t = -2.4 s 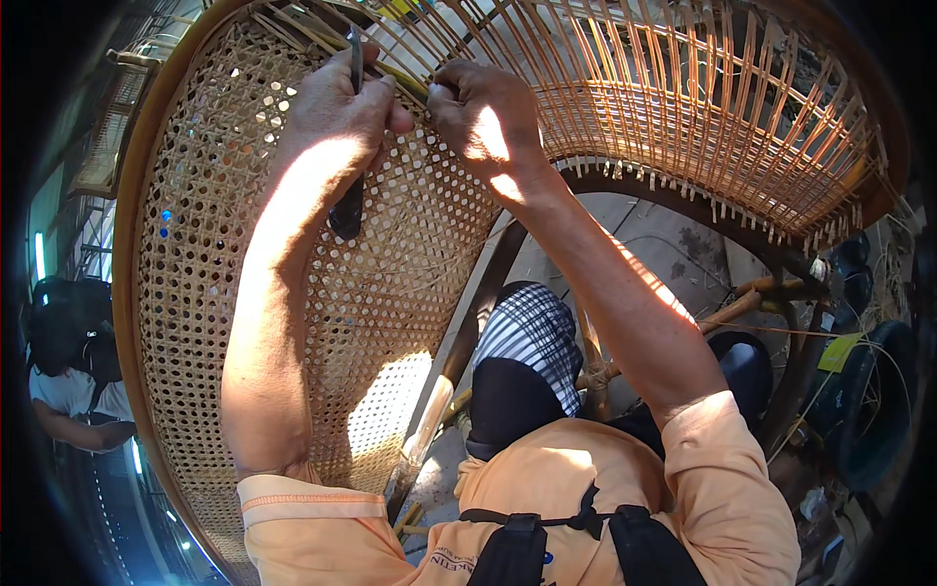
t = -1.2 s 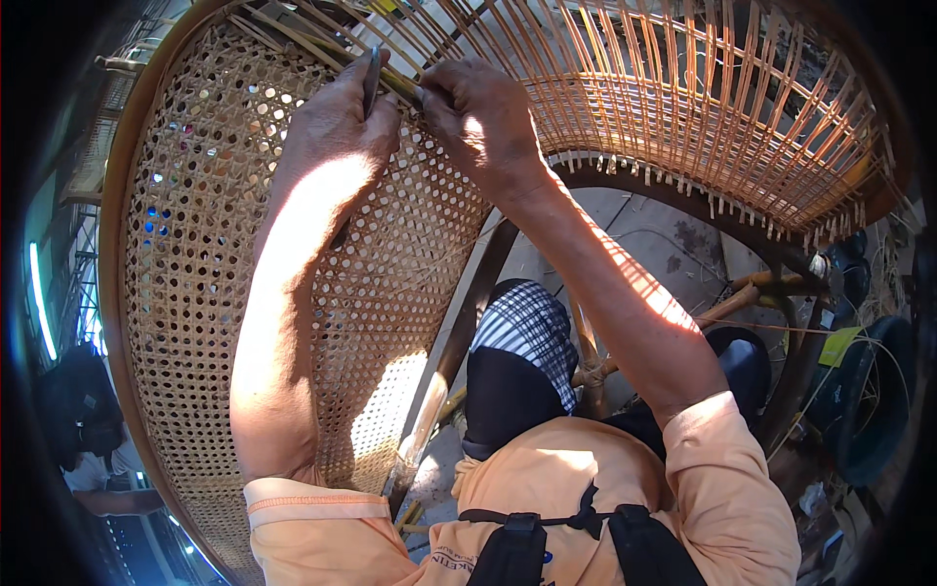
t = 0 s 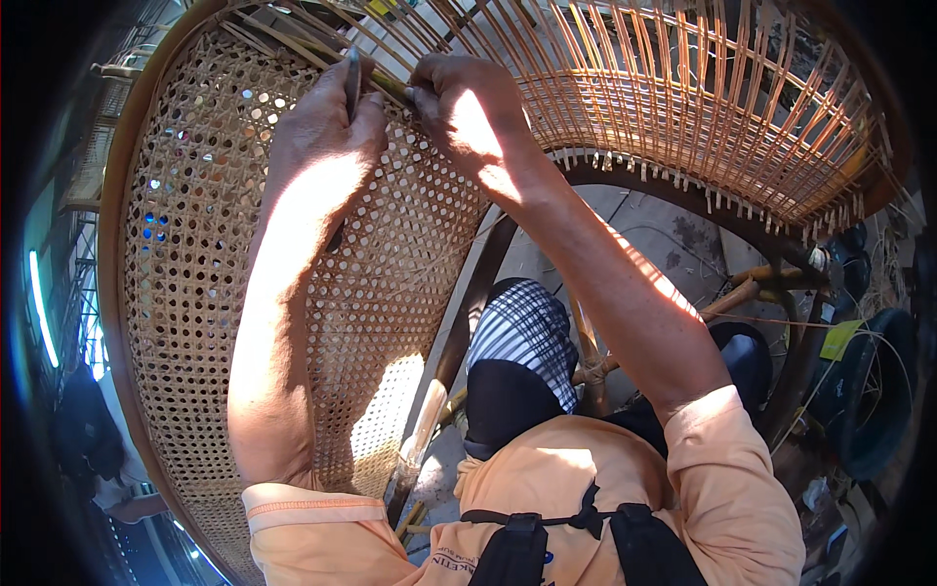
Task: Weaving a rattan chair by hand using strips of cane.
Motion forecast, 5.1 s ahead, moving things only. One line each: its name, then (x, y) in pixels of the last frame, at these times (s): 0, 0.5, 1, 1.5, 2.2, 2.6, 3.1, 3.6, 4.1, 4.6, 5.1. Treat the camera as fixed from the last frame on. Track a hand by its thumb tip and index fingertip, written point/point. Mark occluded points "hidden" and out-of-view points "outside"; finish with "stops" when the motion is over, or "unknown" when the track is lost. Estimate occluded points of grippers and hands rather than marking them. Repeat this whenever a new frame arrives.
knife with black wrapped handle: (351, 97) (387, 78) (392, 71) (430, 150) (575, 118) (574, 97) (551, 64) (541, 56) (519, 127) (531, 73) (507, 135)
left hand: (373, 95)/(371, 66) (401, 91)/(382, 83) (398, 90)/(373, 92) (431, 160)/(415, 159) (432, 181)/(397, 156) (415, 169)/(416, 151) (416, 128)/(430, 105) (419, 147)/(431, 124) (422, 157)/(435, 134) (427, 160)/(440, 139) (434, 161)/(441, 142)
right hand: (419, 92)/(421, 86) (419, 91)/(416, 79) (417, 104)/(414, 85) (453, 104)/(456, 72) (576, 169)/(582, 148) (572, 150)/(588, 114) (569, 110)/(579, 82) (540, 119)/(551, 74) (522, 143)/(535, 124) (521, 125)/(535, 104) (528, 158)/(544, 145)

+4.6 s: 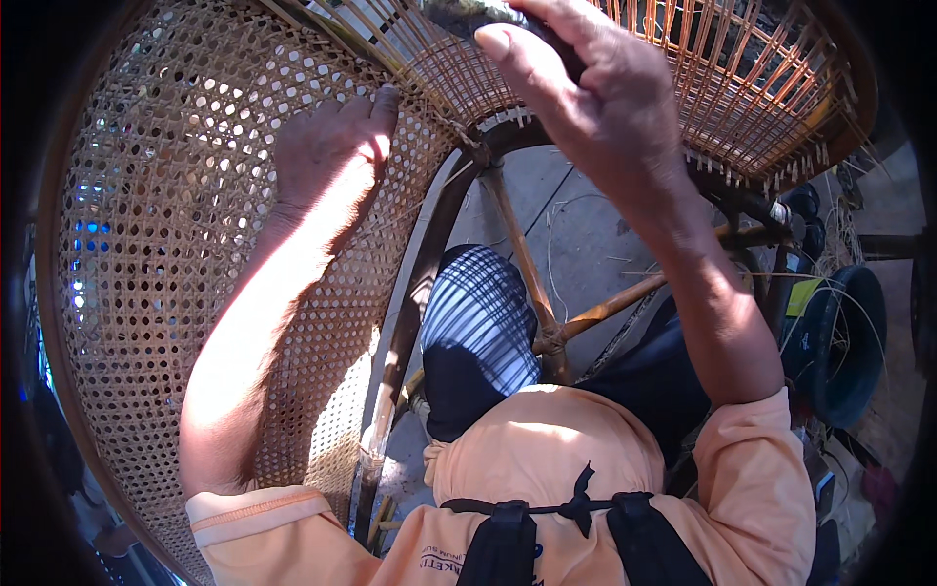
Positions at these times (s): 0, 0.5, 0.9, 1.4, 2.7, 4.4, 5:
knife with black wrapped handle: (498, 12) (465, 79) (498, 1) (504, 51) (617, 49) (662, 108) (626, 121)
left hand: (375, 118)/(390, 96) (383, 118)/(390, 99) (397, 96)/(387, 123) (421, 198)/(394, 186) (611, 309)/(605, 303) (569, 164)/(571, 143) (559, 83)/(554, 41)
right hand: (486, 58)/(498, 45) (489, 100)/(503, 91) (517, 43)/(522, 18) (532, 52)/(540, 21) (601, 114)/(628, 97) (673, 166)/(694, 160) (635, 161)/(654, 149)

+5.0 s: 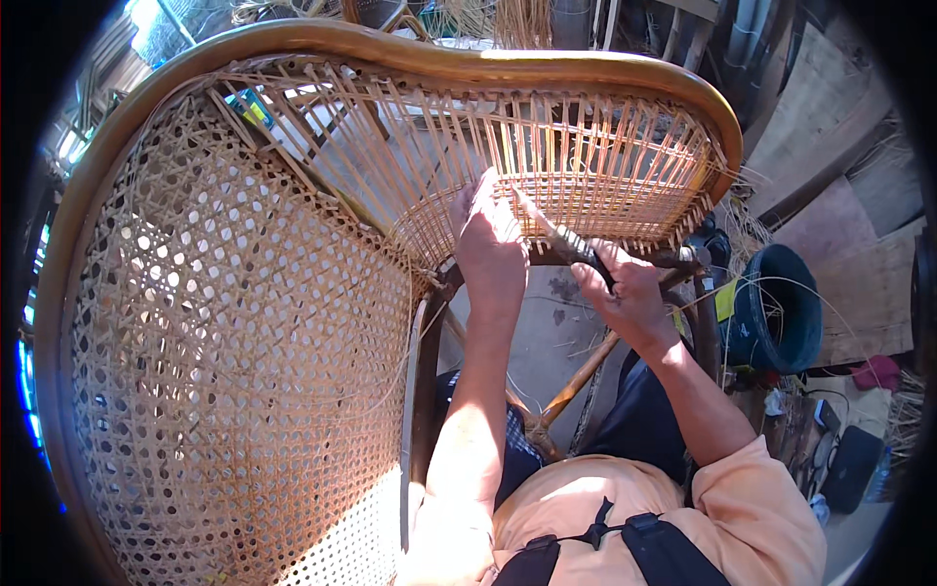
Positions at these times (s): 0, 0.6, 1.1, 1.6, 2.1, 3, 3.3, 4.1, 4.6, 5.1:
knife with black wrapped handle: (564, 239) (571, 329) (527, 334) (454, 329) (344, 321) (343, 290) (343, 290) (330, 276) (443, 342) (513, 380)
black-handled scissors: hidden hidden (770, 504) (707, 449) (492, 280) (395, 296) (387, 289) (390, 285) (792, 311) (783, 502)
left hand: (506, 219)/(495, 183) (584, 323)/(591, 314) (528, 302)/(539, 295) (538, 325)/(536, 316) (359, 325)/(330, 302) (364, 296)/(344, 287) (364, 294)/(347, 285) (351, 288)/(340, 296) (505, 333)/(501, 334) (511, 335)/(519, 341)
right hand: (578, 268)/(587, 252) (574, 380)/(584, 352) (803, 477)/(803, 484) (814, 443)/(810, 448) (483, 301)/(493, 305) (397, 315)/(397, 307) (389, 312)/(395, 314) (396, 306)/(403, 311) (809, 302)/(777, 302) (771, 508)/(780, 516)

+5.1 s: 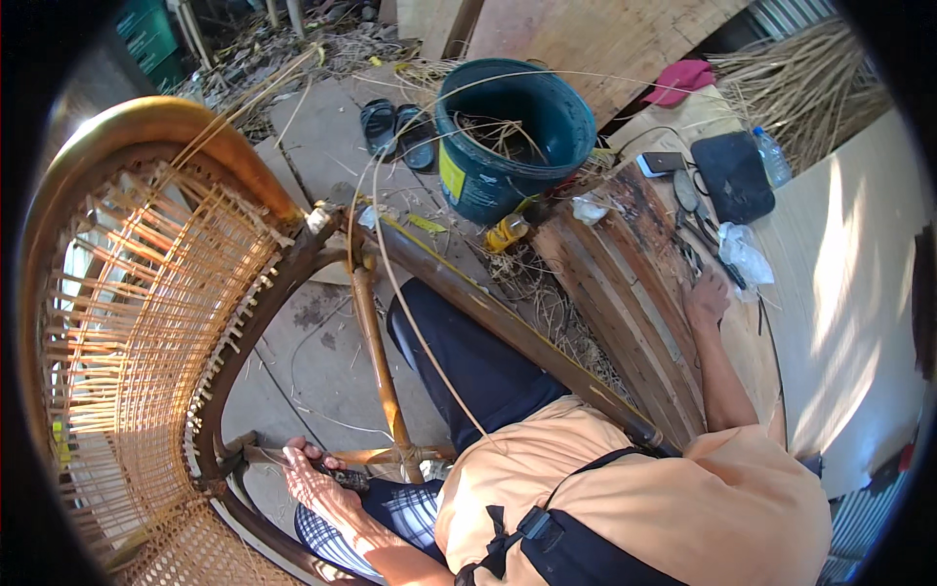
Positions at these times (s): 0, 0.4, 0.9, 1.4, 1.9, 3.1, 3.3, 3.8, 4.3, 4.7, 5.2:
knife with black wrapped handle: (331, 473) (297, 443) (277, 483) (257, 526) (238, 572) (232, 557) (227, 553) (290, 488) (302, 482) (307, 489) (306, 499)
black-handled scissors: (693, 264) (675, 251) hidden hidden hidden hidden hidden hidden hidden hidden hidden
left hand: (287, 449)/(300, 441) (311, 449)/(307, 439) (355, 430)/(331, 413) (267, 536)/(254, 543) (242, 568)/(233, 554) (211, 535)/(212, 533) (211, 532)/(211, 530) (291, 485)/(284, 480) (312, 478)/(296, 473) (314, 480)/(300, 476) (304, 482)/(296, 478)
right hand: (685, 280)/(701, 275) (605, 199)/(601, 192) (638, 167)/(635, 159) (268, 539)/(254, 539) (169, 519)/(157, 535) (163, 517)/(152, 521) (160, 519)/(150, 522) (158, 513)/(150, 521) (162, 514)/(152, 509) (155, 507)/(143, 504) (153, 505)/(142, 508)

